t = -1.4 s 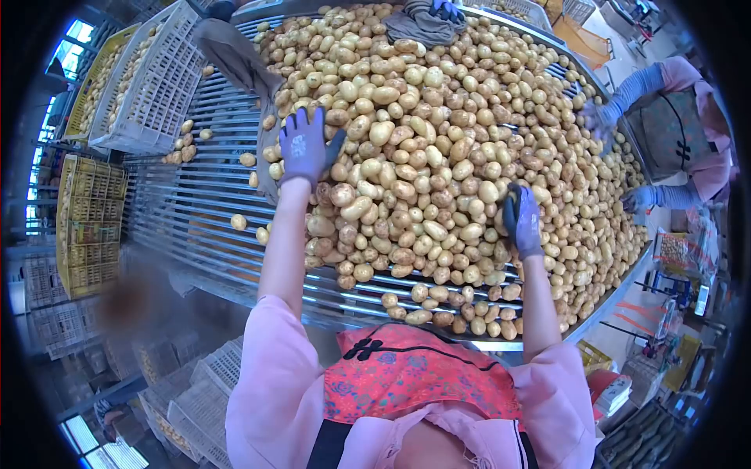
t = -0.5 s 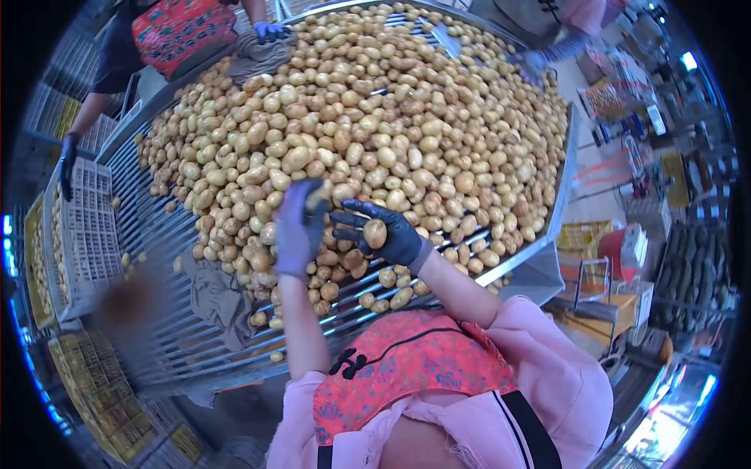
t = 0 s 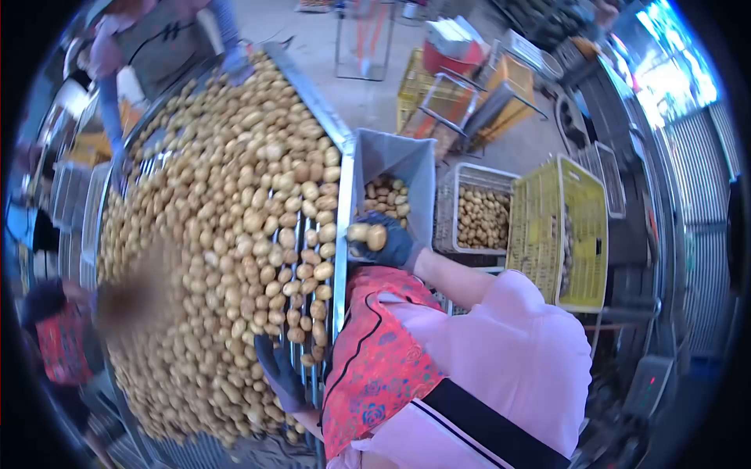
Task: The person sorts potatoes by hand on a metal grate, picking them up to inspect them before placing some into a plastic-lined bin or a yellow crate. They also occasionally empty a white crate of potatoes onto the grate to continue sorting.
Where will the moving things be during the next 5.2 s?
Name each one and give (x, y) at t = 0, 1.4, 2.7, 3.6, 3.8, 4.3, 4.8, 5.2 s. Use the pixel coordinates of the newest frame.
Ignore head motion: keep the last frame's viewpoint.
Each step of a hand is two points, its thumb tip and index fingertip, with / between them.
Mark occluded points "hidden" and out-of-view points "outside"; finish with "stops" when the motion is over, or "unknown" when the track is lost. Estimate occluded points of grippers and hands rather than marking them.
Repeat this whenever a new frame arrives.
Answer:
white plastic crate: hidden outside outside (102, 380) (99, 361) (90, 366) (103, 394) (107, 399)
left hand: (278, 351)/(260, 337) outside outside outside outside unknown
right hand: (362, 237)/(355, 229) outside outside (215, 424)/(200, 421) (202, 412)/(197, 412) (193, 438)/(189, 437) (214, 405)/(211, 403) (202, 213)/(193, 194)

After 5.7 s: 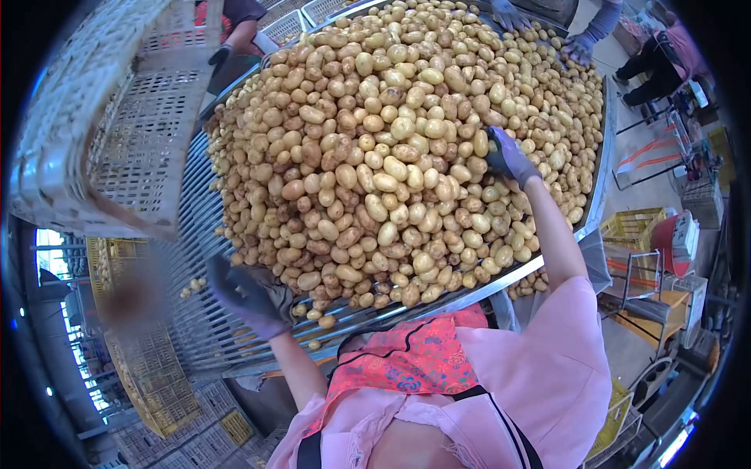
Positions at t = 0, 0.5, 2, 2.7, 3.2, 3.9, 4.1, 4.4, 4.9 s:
yellow oval potato: (481, 143) hidden (566, 314) hidden hidden hidden hidden hidden hidden
brownish potato: hidden hidden (509, 276) (507, 286) (586, 351) hidden hidden hidden hidden
left hand: (231, 271)/(212, 262) (305, 277)/(293, 266) (509, 280)/(515, 269) (512, 298)/(514, 271) (440, 265)/(432, 243) (446, 71)/(427, 21) (499, 66)/outside (496, 87)/outside (487, 130)/(480, 24)
right hand: (487, 147)/(488, 128) (383, 97)/(383, 95) (578, 307)/(572, 300) (623, 300)/(618, 292) (588, 339)/(586, 334) (526, 111)/(536, 100) (522, 96)/(528, 87) (494, 100)/(496, 84) (525, 102)/(499, 82)

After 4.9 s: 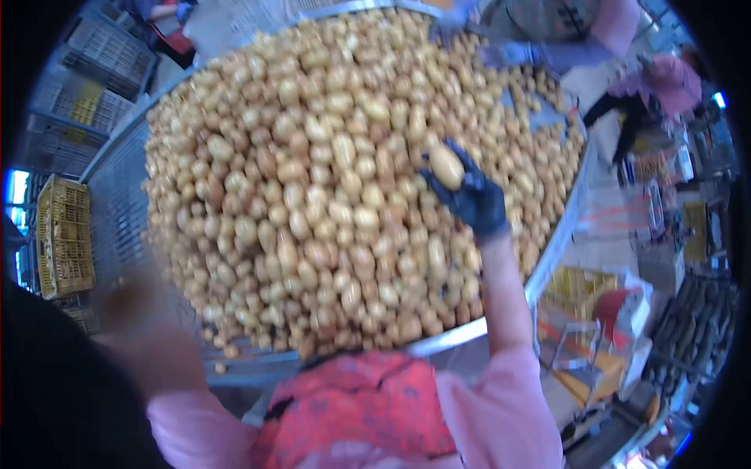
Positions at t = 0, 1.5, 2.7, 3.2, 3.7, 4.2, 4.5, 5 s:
long yellow potato: hidden hidden hidden hidden (321, 159) (313, 274) (299, 258) (310, 266)
left hand: (235, 411)/(121, 374) (369, 177)/(356, 151) (337, 78)/(340, 54) (323, 110)/(330, 93) (342, 164)/(348, 155) (337, 285)/(338, 260) (321, 271)/(326, 248) (327, 270)/(324, 246)
right hand: (468, 179)/(444, 141) (420, 209)/(434, 188) (517, 352)/(503, 350) (388, 78)/(402, 62) (382, 153)/(383, 128) (436, 267)/(447, 250) (362, 127)/(357, 111) (453, 315)/(468, 298)

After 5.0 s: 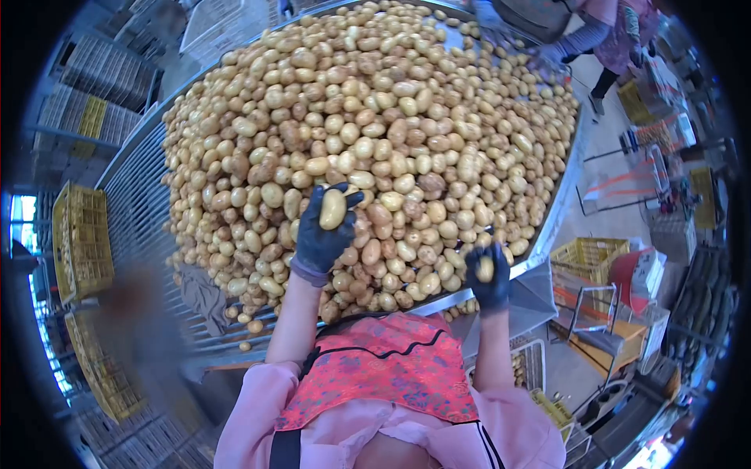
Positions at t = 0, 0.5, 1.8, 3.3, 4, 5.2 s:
left hand: (348, 211)/(345, 190) (380, 207)/(373, 207) (471, 158)/(474, 135) (464, 245)/(467, 205) (438, 193)/(451, 163) (414, 135)/(418, 128)
right hand: (468, 262)/(481, 245) (525, 304)/(544, 301) (529, 173)/(531, 160) (568, 281)/(580, 275) (485, 169)/(510, 160) (474, 159)/(479, 149)

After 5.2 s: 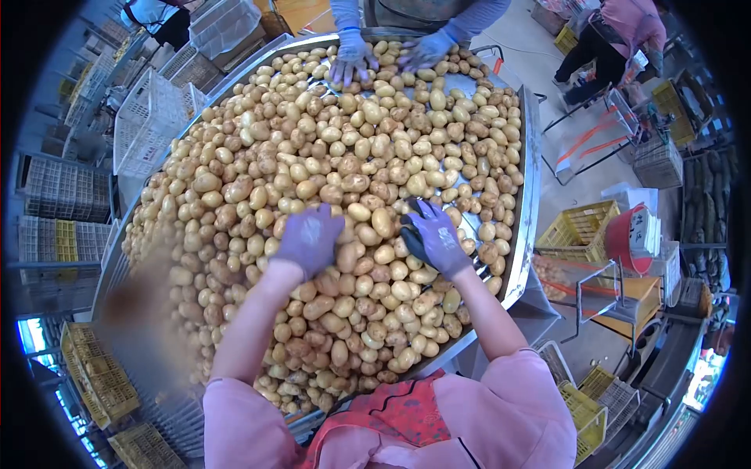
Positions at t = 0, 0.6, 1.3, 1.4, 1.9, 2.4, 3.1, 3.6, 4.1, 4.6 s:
knobbly tan potato: hidden hidden hidden hidden hidden hidden (402, 234) (357, 331) (488, 370) hidden
left hand: (331, 238)/(334, 226) (413, 362)/(414, 330) (425, 346)/(429, 324) (421, 326)/(427, 304) (419, 250)/(419, 238) (421, 229)/(423, 222) (395, 247)/(401, 225) (352, 344)/(350, 325) (463, 383)/(477, 356) (388, 354)/(388, 328)
right hand: (408, 229)/(411, 214) (525, 373)/(525, 365) (436, 234)/(434, 225) (458, 239)/(454, 231) (477, 255)/(477, 248) (573, 281)/(582, 274) (483, 252)/(485, 239) (570, 315)/(580, 303) (503, 376)/(497, 357) (510, 310)/(524, 297)

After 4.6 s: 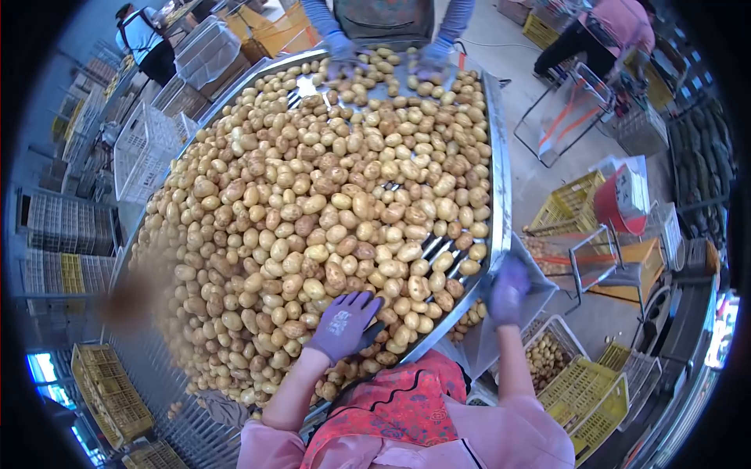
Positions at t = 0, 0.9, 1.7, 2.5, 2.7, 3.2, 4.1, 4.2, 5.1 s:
left hand: (377, 323)/(374, 298) (373, 210)/(372, 191) (346, 214)/(341, 192) (367, 228)/(365, 219) (368, 226)/(367, 217) (352, 285)/(351, 271) (357, 222)/(349, 214) (357, 230)/(354, 223) (341, 301)/(333, 272)
right hand: (497, 276)/(509, 262) (338, 108)/(337, 105) (412, 204)/(413, 188) (547, 333)/(559, 331) (478, 262)/(488, 247) (404, 171)/(408, 158) (530, 364)/(538, 351) (500, 315)/(511, 303) (378, 257)/(374, 238)

